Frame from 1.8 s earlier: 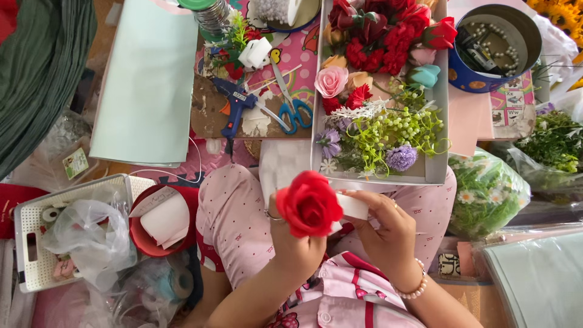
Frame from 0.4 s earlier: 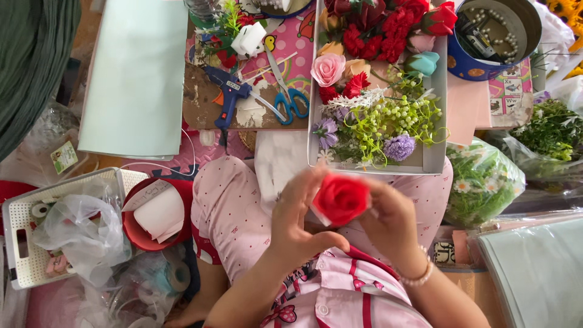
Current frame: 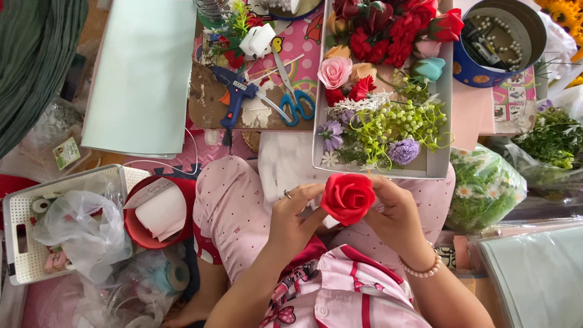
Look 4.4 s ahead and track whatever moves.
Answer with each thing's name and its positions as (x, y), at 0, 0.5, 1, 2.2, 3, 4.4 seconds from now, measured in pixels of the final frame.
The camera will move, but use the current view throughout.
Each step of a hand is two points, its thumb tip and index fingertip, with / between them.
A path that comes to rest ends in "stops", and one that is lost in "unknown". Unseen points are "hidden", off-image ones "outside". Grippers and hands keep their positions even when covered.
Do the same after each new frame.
red artificial rose: (348, 198) (323, 192) (313, 159) (364, 230) (334, 212) (351, 228)
white foam block: (328, 219) (344, 192) (335, 190) hidden hidden hidden
white fern sprig: (362, 104) (362, 104) (401, 56) (347, 180) (391, 143) (410, 170)
left hand: (331, 207)/(329, 189) (324, 202)/(315, 198) (329, 208)/(323, 189) (339, 219)/(333, 219) (330, 216)/(325, 206) (337, 216)/(336, 205)
right hand: (350, 205)/(353, 186) (402, 88)/(386, 76) (432, 94)/(432, 90) (357, 225)/(370, 210) (425, 186)/(446, 164) (371, 197)/(373, 201)

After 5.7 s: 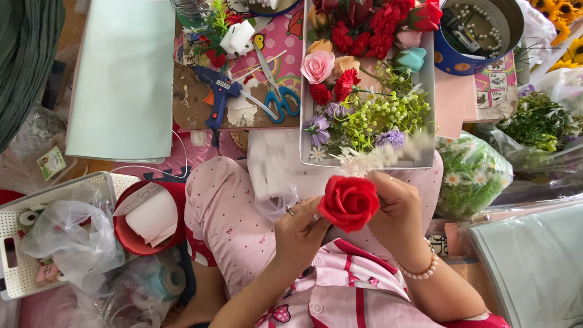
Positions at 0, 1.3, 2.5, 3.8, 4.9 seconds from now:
red artificial rose: (350, 202) (349, 215) (300, 179) (269, 173) (270, 168)
white foam block: hidden (316, 207) (320, 202) (305, 190) (308, 194)
white fern sprig: (378, 159) (368, 182) (302, 146) (264, 141) (262, 136)
red carnation with stem: (346, 84) (346, 84) (347, 81) (444, 79) (371, 118)
left hand: (330, 211)/(331, 200) (319, 210)/(315, 198) (316, 214)/(305, 203) (303, 206)/(292, 195) (306, 211)/(292, 195)
right hand: (360, 192)/(373, 209) (327, 222)/(326, 203) (373, 92)/(371, 84) (441, 106)/(444, 100) (377, 74)/(360, 58)

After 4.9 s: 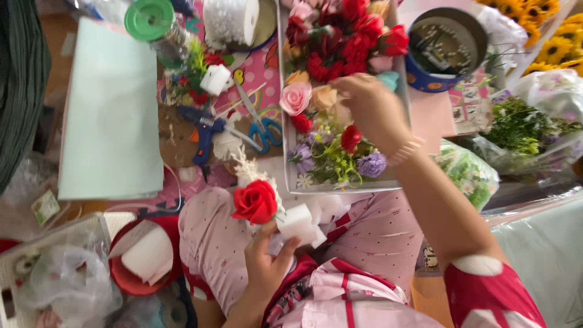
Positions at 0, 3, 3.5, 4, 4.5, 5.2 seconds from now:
red artificial rose: (255, 201) (265, 142) (308, 123) stops
white foam block: (295, 223) (303, 189) (344, 175) stops
white fern sprig: (246, 169) (272, 123) (293, 122) (324, 119) stops
white orchid with red center: hidden (522, 76) (382, 210) (314, 274) (314, 245) (312, 246)
left hand: (295, 240)/(281, 224) (306, 198)/(286, 183) (346, 222)/(355, 211) (309, 261)/(306, 258) (300, 249)/(302, 243) (302, 249)/(297, 245)
right hand: (352, 101)/(333, 87) (524, 75)/(525, 69) (386, 206)/(377, 193) (332, 263)/(317, 256) (330, 246)/(332, 248) (319, 264)/(321, 230)

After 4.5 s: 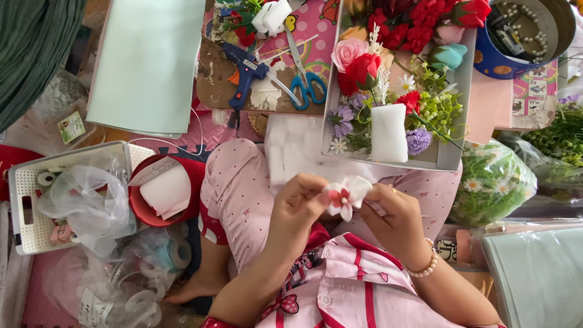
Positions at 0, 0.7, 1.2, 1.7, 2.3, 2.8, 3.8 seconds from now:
white orchid with red center: (344, 196) (344, 196) (349, 191) (371, 201) (374, 205) (378, 210) (394, 213)
left hand: (333, 194)/(335, 190) (334, 196)/(328, 192) (342, 197)/(328, 182) (360, 206)/(346, 196) (369, 215)/(357, 212) (366, 222)/(361, 234) (367, 216)/(364, 205)
right hand: (358, 202)/(360, 204) (347, 214)/(354, 183) (360, 186)/(367, 179) (382, 195)/(397, 193) (394, 216)/(444, 232) (397, 245)/(404, 243) (410, 211)/(409, 202)

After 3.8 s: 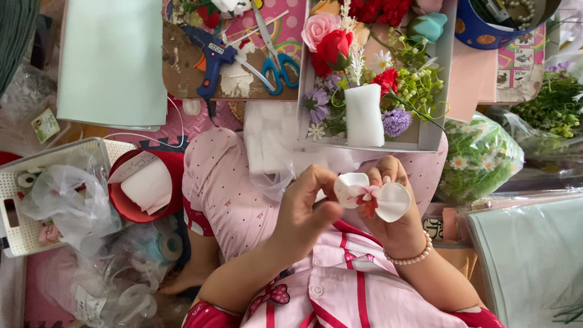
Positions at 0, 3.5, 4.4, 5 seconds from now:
white orchid with red center: (371, 197) hidden (346, 103) (318, 149)
white orchid with yellow center: hidden outside (402, 113) (400, 116)
left hand: (339, 204)/(341, 191) (266, 140)/(266, 148) (321, 102)/(330, 90) (321, 164)/(306, 126)
right hand: (389, 194)/(389, 184) (577, 67)/outside (415, 113)/(435, 114) (398, 137)/(412, 127)

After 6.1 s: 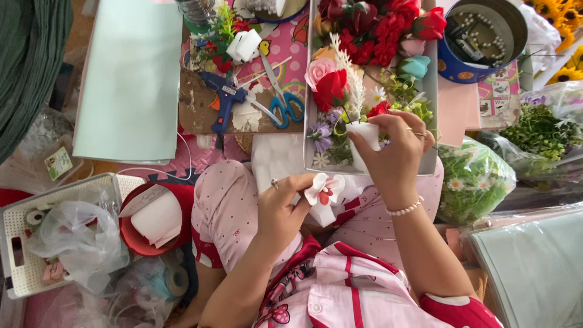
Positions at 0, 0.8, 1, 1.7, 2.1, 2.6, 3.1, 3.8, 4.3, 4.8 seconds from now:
red artificial rose: (332, 88) (381, 165) (382, 167) (368, 158) (353, 158) (355, 162) (336, 161) (332, 168) (327, 177) (321, 189)
white fern sprig: (352, 78) (424, 143) (423, 144) (405, 131) (378, 123) (395, 142) (358, 137) (350, 137) (335, 138) (330, 155)
white orchid with red center: (325, 191) (382, 223) (379, 226) (372, 202) (364, 197) (369, 198) (359, 191) (354, 194) (354, 195) (351, 203)
left hand: (313, 188)/(316, 180) (379, 215)/(371, 210) (379, 220)/(372, 214) (361, 203)/(368, 203) (355, 200)/(363, 200) (356, 198)/(358, 194) (349, 194)/(354, 192) (339, 210)/(322, 200) (344, 200)/(328, 190) (343, 203)/(331, 190)
right hand: (350, 135)/(373, 120) (377, 199)/(394, 190) (378, 201)/(394, 189) (360, 200)/(387, 193) (354, 200)/(381, 192) (354, 199)/(379, 197) (347, 196)/(373, 191) (346, 199)/(370, 188) (344, 208)/(358, 195) (344, 212)/(356, 199)

